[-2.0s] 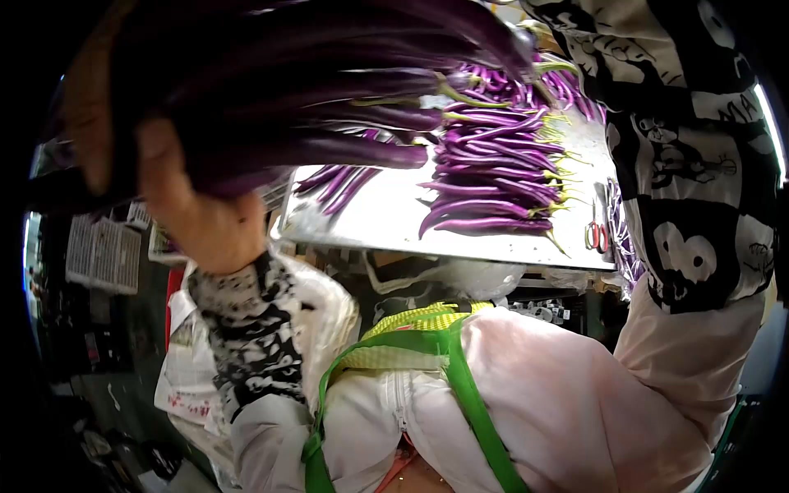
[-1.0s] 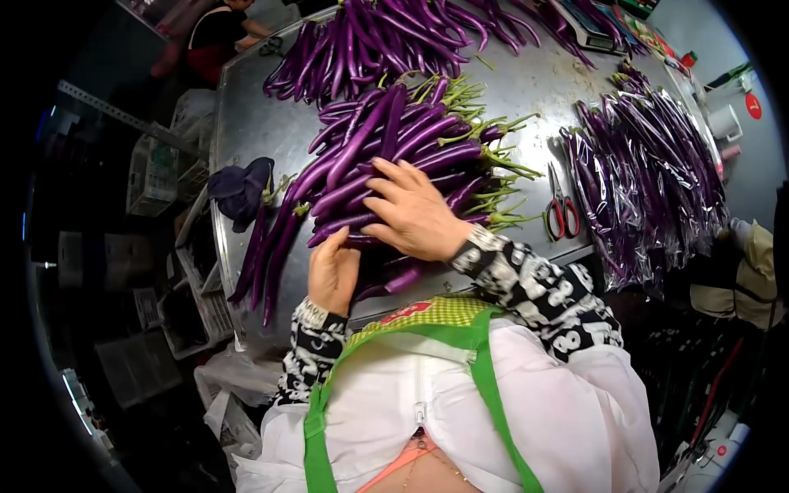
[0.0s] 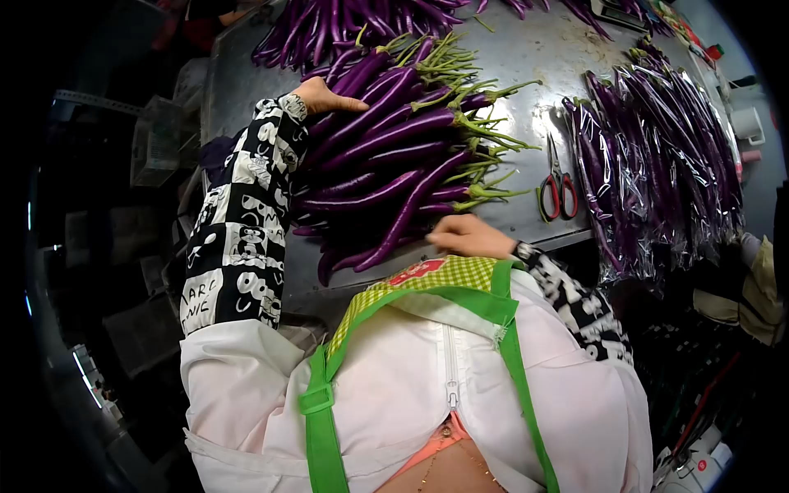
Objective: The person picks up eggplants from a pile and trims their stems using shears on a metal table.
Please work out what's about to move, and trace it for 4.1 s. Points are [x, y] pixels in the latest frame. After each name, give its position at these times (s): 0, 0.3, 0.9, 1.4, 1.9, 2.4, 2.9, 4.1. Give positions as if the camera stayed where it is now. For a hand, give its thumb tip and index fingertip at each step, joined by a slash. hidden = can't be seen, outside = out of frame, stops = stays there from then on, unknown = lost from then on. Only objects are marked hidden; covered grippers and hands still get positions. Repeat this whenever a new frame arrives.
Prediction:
single purple eggplant: [354, 80] [354, 80] [353, 83] [240, 77] [245, 204] hidden hidden hidden
left hand: [361, 110]/[329, 91] [353, 126]/[331, 84] [356, 98]/[343, 94] [243, 71]/[254, 95] [248, 200]/[234, 201] [352, 108]/[323, 75] [338, 127]/[323, 99] [347, 98]/[352, 87]
right hand: [431, 236]/[438, 243] [545, 199]/[566, 184] [553, 206]/[564, 185] [552, 207]/[562, 190] [551, 208]/[561, 193] [552, 207]/[563, 193] [554, 206]/[564, 191] [552, 205]/[557, 194]

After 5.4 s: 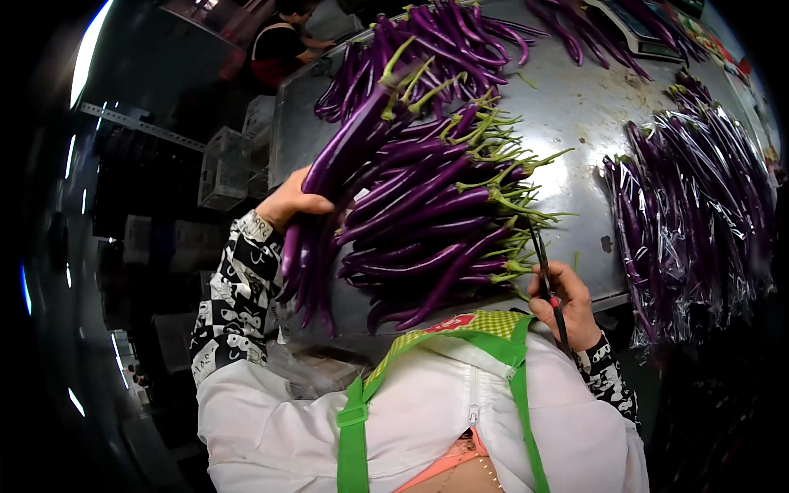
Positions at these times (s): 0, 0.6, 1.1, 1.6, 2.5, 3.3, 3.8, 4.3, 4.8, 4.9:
red and black shears: [547, 283] [518, 247] [521, 262] [511, 270] [497, 272] [481, 283] [480, 271] [515, 266] [562, 230] [587, 209]
bunch of long purple eggplants: [339, 173] [357, 251] [372, 273] [366, 277] [368, 291] [368, 292] [373, 296] [376, 298] [368, 271] [346, 241]
left hand: [330, 206]/[350, 174] [299, 307]/[355, 285] [310, 335]/[357, 292] [313, 335]/[355, 297] [319, 343]/[365, 309] [326, 344]/[370, 308] [341, 347]/[378, 302] [343, 350]/[373, 305] [332, 343]/[367, 289] [313, 320]/[355, 276]
right hand: [526, 306]/[535, 270] [504, 257]/[500, 240] [513, 280]/[506, 268] [495, 290]/[499, 257] [483, 289]/[493, 276] [466, 307]/[487, 287] [473, 286]/[467, 283] [498, 281]/[504, 265] [539, 230]/[552, 215] [570, 220]/[587, 204]

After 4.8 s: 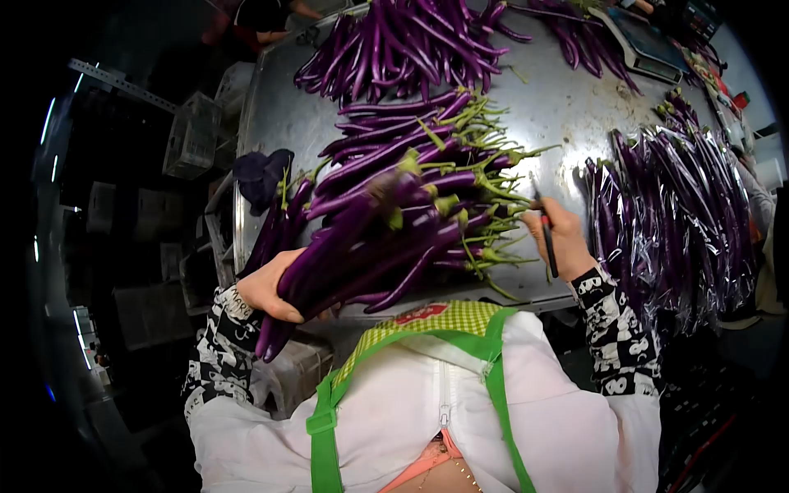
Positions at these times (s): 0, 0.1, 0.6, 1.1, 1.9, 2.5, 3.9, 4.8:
red and black shears: [545, 223] [570, 206] [568, 213] [566, 219] [566, 219] [566, 219] [574, 231] [504, 241]
bunch of long purple eggplants: [348, 246] [326, 212] [386, 96] [523, 26] [530, 21] [532, 41] stops
bunch of long purple eggplants: hidden hidden hidden hidden hidden [394, 157] [386, 132] [348, 208]
left hand: [303, 326]/[342, 267] [284, 299]/[330, 252] [404, 131]/[405, 116] [534, 51]/[517, 40] [386, 177]/[365, 141] [369, 196]/[358, 157] [356, 169]/[374, 142] [305, 277]/[348, 256]
right hand: [523, 220]/[536, 207] [552, 214]/[570, 201] [511, 195]/[552, 133] [498, 69]/[499, 55] [542, 51]/[555, 51] [557, 247]/[579, 228] [565, 254]/[581, 234] [491, 263]/[486, 235]

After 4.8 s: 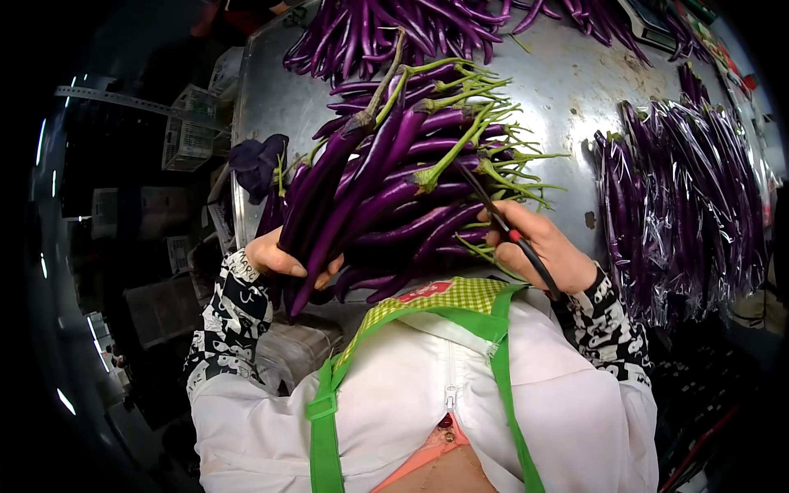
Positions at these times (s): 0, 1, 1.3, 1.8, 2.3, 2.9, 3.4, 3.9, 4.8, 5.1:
red and black shears: [507, 228] [504, 224] [499, 252] [488, 247] [458, 243] [457, 244] [526, 210] [543, 222] [598, 224] [598, 224]
bunch of long purple eggplants: [339, 197] [354, 239] [342, 236] [337, 224] [334, 221] [344, 219] [359, 211] [372, 214] [358, 58] outside
left hand: [297, 275]/[342, 247] [305, 318]/[335, 297] [307, 310]/[334, 266] [299, 279]/[303, 223] [290, 255]/[287, 202] [301, 255]/[299, 203] [302, 258]/[302, 205] [321, 261]/[322, 207] [393, 116]/[416, 107] [479, 16]/[473, 13]
right hand: [493, 251]/[488, 219] [492, 227]/[481, 228] [485, 274]/[478, 239] [474, 266]/[471, 253] [447, 257]/[444, 258] [442, 261]/[446, 257] [531, 221]/[506, 218] [550, 230]/[515, 228] [486, 209]/[536, 114] [428, 84]/[472, 15]

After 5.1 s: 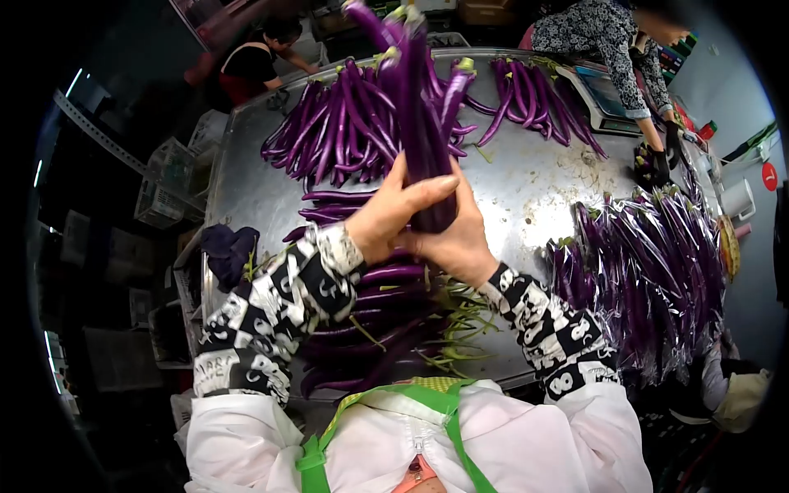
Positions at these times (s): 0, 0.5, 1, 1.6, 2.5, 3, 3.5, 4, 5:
red and black shears: [549, 324] [549, 324] [549, 324] [539, 333] [545, 331] [489, 337] [446, 349] [432, 342] [448, 358]
bunch of long purple eggplants: [422, 123] [487, 91] [505, 124] stops
bunch of long purple eggplants: hidden [369, 276] [369, 276] [361, 288] [308, 335] [288, 335] [306, 332] [292, 356] [300, 371]
left hand: [448, 174]/[443, 156] [346, 262]/[332, 200] [355, 331]/[350, 262] [340, 333]/[345, 279] [275, 360]/[341, 344] [262, 350]/[335, 313] [284, 344]/[338, 316] [274, 425]/[304, 393] [288, 428]/[293, 379]
right hand: [397, 235]/[442, 156] [471, 73]/[483, 59] [494, 199]/[508, 174] [541, 346]/[553, 330] [540, 349]/[553, 327] [464, 367]/[466, 336] [429, 374]/[416, 338] [423, 358]/[411, 344] [435, 386]/[442, 364]

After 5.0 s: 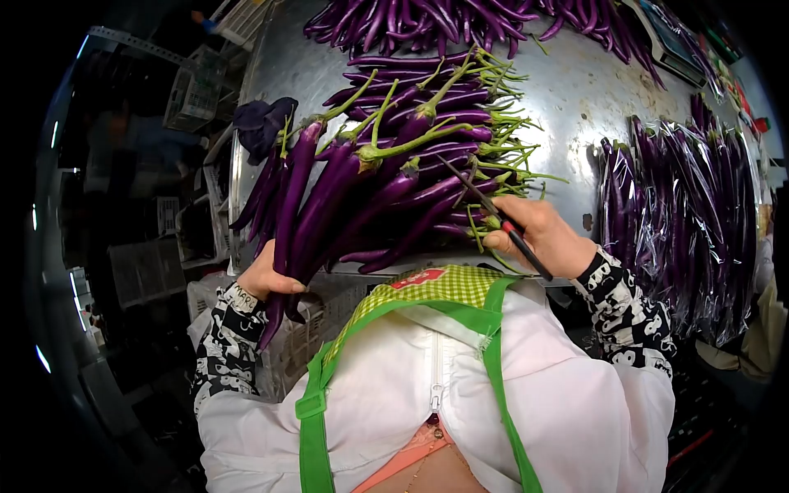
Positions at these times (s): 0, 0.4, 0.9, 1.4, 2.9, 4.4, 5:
red and black shears: [498, 217] [451, 203] [473, 209] [457, 208] [473, 210] [487, 171] [585, 200]
bunch of long purple eggplants: [327, 216] [335, 210] [340, 212] [346, 217] [354, 216] [341, 204] [318, 141]
left hand: [301, 290]/[317, 234] [315, 292]/[327, 236] [310, 278]/[305, 215] [313, 284]/[310, 219] [315, 281]/[316, 215] [292, 304]/[335, 264] [276, 155]/[374, 120]
right hand: [483, 242]/[492, 219] [430, 230]/[443, 191] [460, 226]/[473, 223] [445, 226]/[460, 222] [454, 228]/[468, 226] [462, 181]/[466, 184] [575, 202]/[591, 192]

